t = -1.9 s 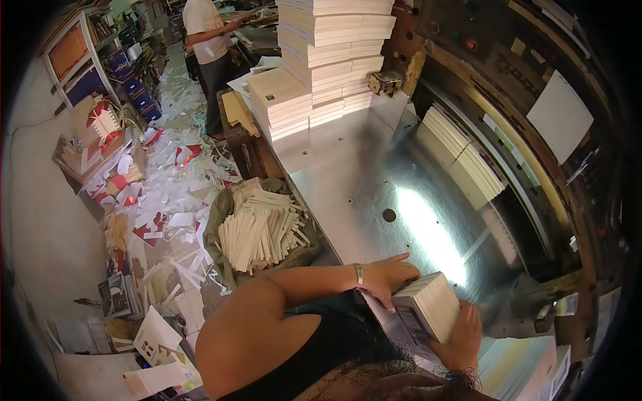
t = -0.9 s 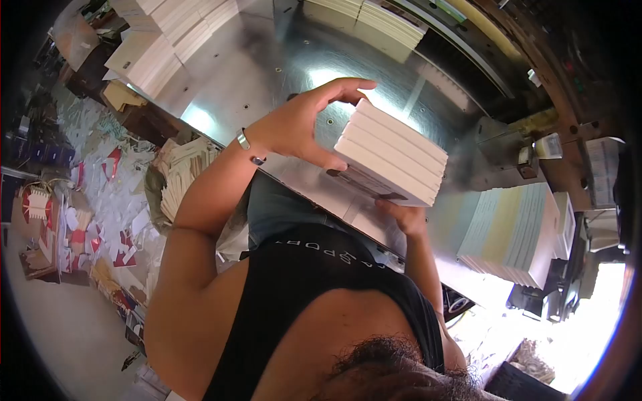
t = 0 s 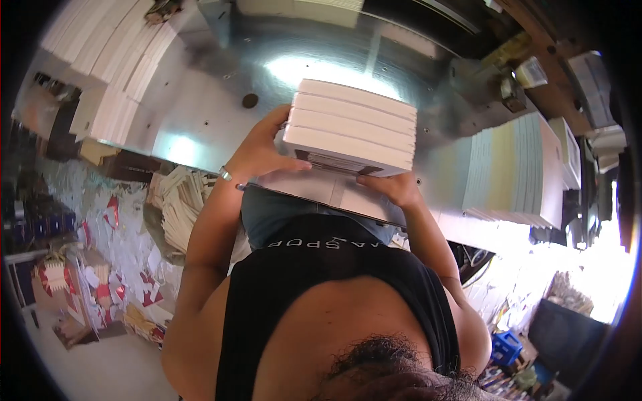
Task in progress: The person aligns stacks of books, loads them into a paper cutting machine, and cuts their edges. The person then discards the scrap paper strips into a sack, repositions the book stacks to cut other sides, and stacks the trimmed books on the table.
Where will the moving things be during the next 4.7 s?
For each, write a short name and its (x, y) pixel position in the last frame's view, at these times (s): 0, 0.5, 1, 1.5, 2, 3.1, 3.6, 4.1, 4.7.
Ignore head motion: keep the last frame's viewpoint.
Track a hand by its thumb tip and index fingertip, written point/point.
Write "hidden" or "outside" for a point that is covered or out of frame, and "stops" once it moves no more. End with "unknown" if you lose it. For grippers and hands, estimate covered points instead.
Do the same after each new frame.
stack of white paperback books: (351, 130) (377, 124) (419, 167) (420, 165) (415, 155) (399, 16) (399, 18) (397, 10) (396, 7)
left hand: (306, 168)/(303, 108) (325, 151)/(321, 108) (401, 133)/(383, 144) (398, 136)/(387, 131) (406, 129)/(391, 122) (323, 31)/(333, 38) (323, 32)/(333, 39) (316, 33)/(320, 34) outside
right hand: (362, 183)/(375, 136) (392, 186)/(427, 132) (431, 190)/(437, 180) (432, 194)/(441, 183) (422, 196)/(448, 179) (390, 13)/(404, 29) (387, 6)/(405, 22) (379, 4)/(414, 19) (378, 5)/(411, 20)

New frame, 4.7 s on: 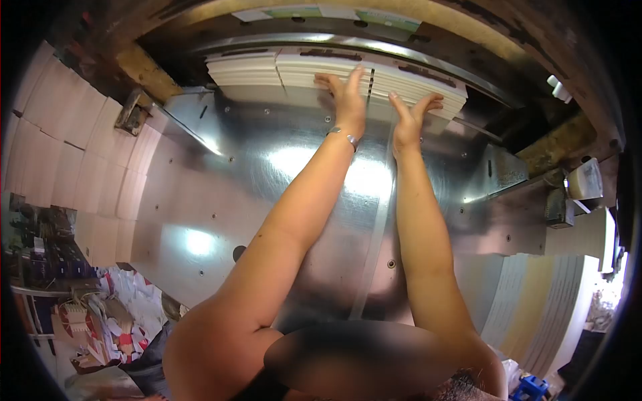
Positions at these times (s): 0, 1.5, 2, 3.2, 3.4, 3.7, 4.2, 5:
left hand: (357, 63)/(320, 74) (354, 66)/(317, 70) (355, 67)/(316, 70) (205, 312)/(192, 286) (198, 310)/(187, 286) (194, 306)/(186, 287) stops
right hand: (393, 90)/(436, 98) (390, 93)/(436, 95) (389, 93)/(436, 96) (382, 374)/(391, 341) (390, 369)/(395, 342) (397, 352)/(396, 338) stops

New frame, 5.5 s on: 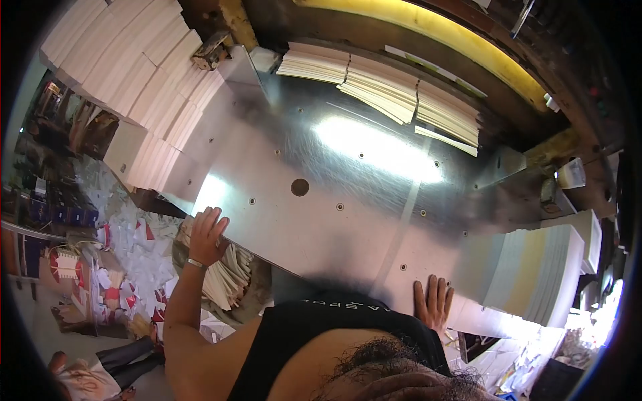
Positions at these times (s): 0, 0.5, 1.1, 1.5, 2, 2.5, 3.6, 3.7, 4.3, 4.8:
bundle of paper strips: (314, 64) (314, 64) (321, 67) (317, 73) (318, 174) (359, 223) (191, 316) (189, 304) hidden hidden
bundle of paper strips: (381, 90) (381, 90) (372, 92) (349, 154) (322, 190) (360, 231) (196, 308) (193, 298) hidden hidden
bundle of paper strips: (448, 116) (448, 116) (448, 116) (448, 116) (446, 119) (439, 128) (195, 310) (192, 299) hidden hidden
green sack of paper scraps: (229, 276) (229, 276) (229, 276) (229, 276) (229, 276) (229, 276) (229, 276) (229, 276) (229, 276) (190, 304)
left hand: (226, 240)/(225, 218) (270, 158)/(268, 143) (319, 85)/(318, 56) (319, 84)/(316, 62) (326, 201)/(326, 165) (363, 263)/(359, 210) (180, 314)/(186, 286) (175, 297)/(187, 278) (194, 271)/(197, 270) (211, 298)/(214, 303)
right hand: (420, 301)/(418, 284) (382, 221)/(397, 168) (372, 108)/(381, 77) (354, 173)/(361, 151) (450, 145)/(457, 103) (441, 151)/(453, 123) (267, 320)/(228, 286) (274, 309)/(241, 273) (271, 304)/(246, 276) (271, 304)/(247, 278)

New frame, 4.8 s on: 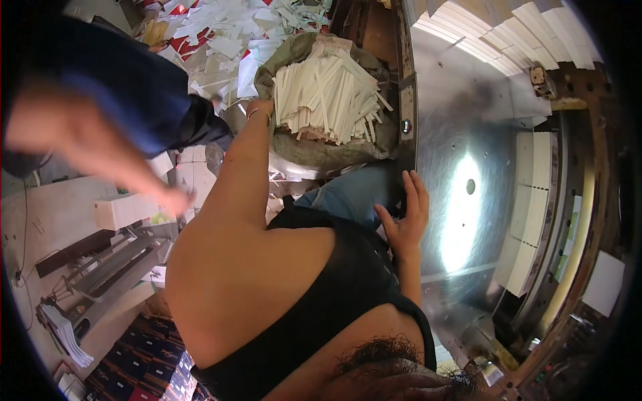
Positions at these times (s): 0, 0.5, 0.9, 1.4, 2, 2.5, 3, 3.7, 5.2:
green sack of paper scraps: (326, 100) (315, 103) (315, 106) (320, 110) (326, 132) (319, 111) (325, 112) (335, 100) (315, 100)
left hand: (268, 98)/(258, 101) (235, 80)/(228, 88) (230, 110)/(221, 96) (243, 75)/(243, 77) (238, 136)/(235, 134) (220, 82)/(215, 78) (292, 59)/(289, 55) (302, 6)/(293, 11) (375, 51)/(377, 53)
right hand: (379, 205)/(407, 174) (377, 206)/(401, 174) (335, 164)/(345, 134) (345, 170)/(353, 164) (356, 205)/(357, 200) (351, 203)/(359, 188) (399, 153)/(425, 116) stops

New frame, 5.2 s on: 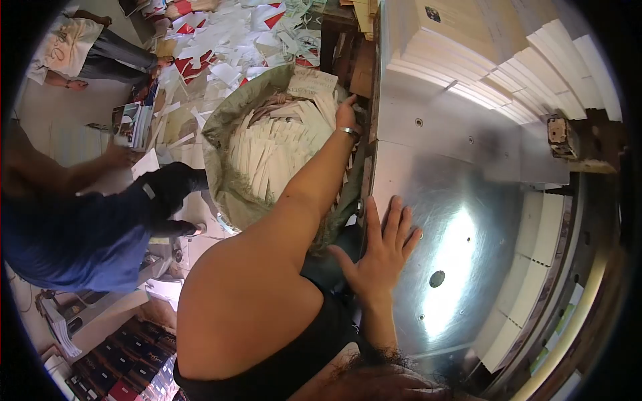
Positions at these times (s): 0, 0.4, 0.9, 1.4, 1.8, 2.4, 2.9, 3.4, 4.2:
green sack of paper scraps: (281, 155) (282, 153) (274, 172) (272, 192) (274, 203) (276, 196) (288, 184) (284, 185) (308, 194)
left hand: (355, 94)/(361, 95) (364, 101)/(346, 83) (296, 239)/(308, 210) (271, 270)/(277, 265) (270, 271)/(273, 263) (286, 231)/(287, 200) (309, 234)/(315, 179) (296, 214)/(313, 162) (325, 226)/(348, 215)
right hand: (336, 248)/(373, 201) (336, 249)/(374, 203) (336, 247)/(369, 205) (332, 271)/(362, 239) (326, 319)/(358, 299) (293, 281)/(295, 273) (292, 272)/(297, 266) (298, 276)/(297, 271) (294, 288)/(293, 282)

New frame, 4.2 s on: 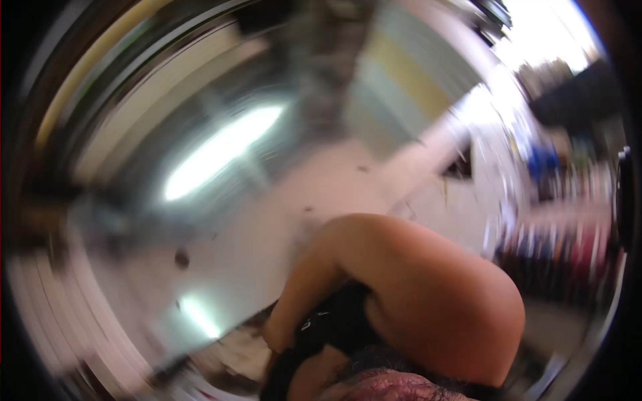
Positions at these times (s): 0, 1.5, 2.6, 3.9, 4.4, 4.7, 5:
green sack of paper scraps: (236, 361) (245, 359) (246, 352) (253, 370) (251, 360) (249, 356) (250, 372)
left hand: (266, 299)/(245, 288) (276, 306)/(257, 302) (290, 312)/(257, 308) (260, 344)/(236, 352) (293, 367)/(265, 384) outside (258, 373)/(244, 391)
right hand: (284, 350)/(284, 348) (289, 346)/(290, 344) (291, 332)/(289, 336) unknown

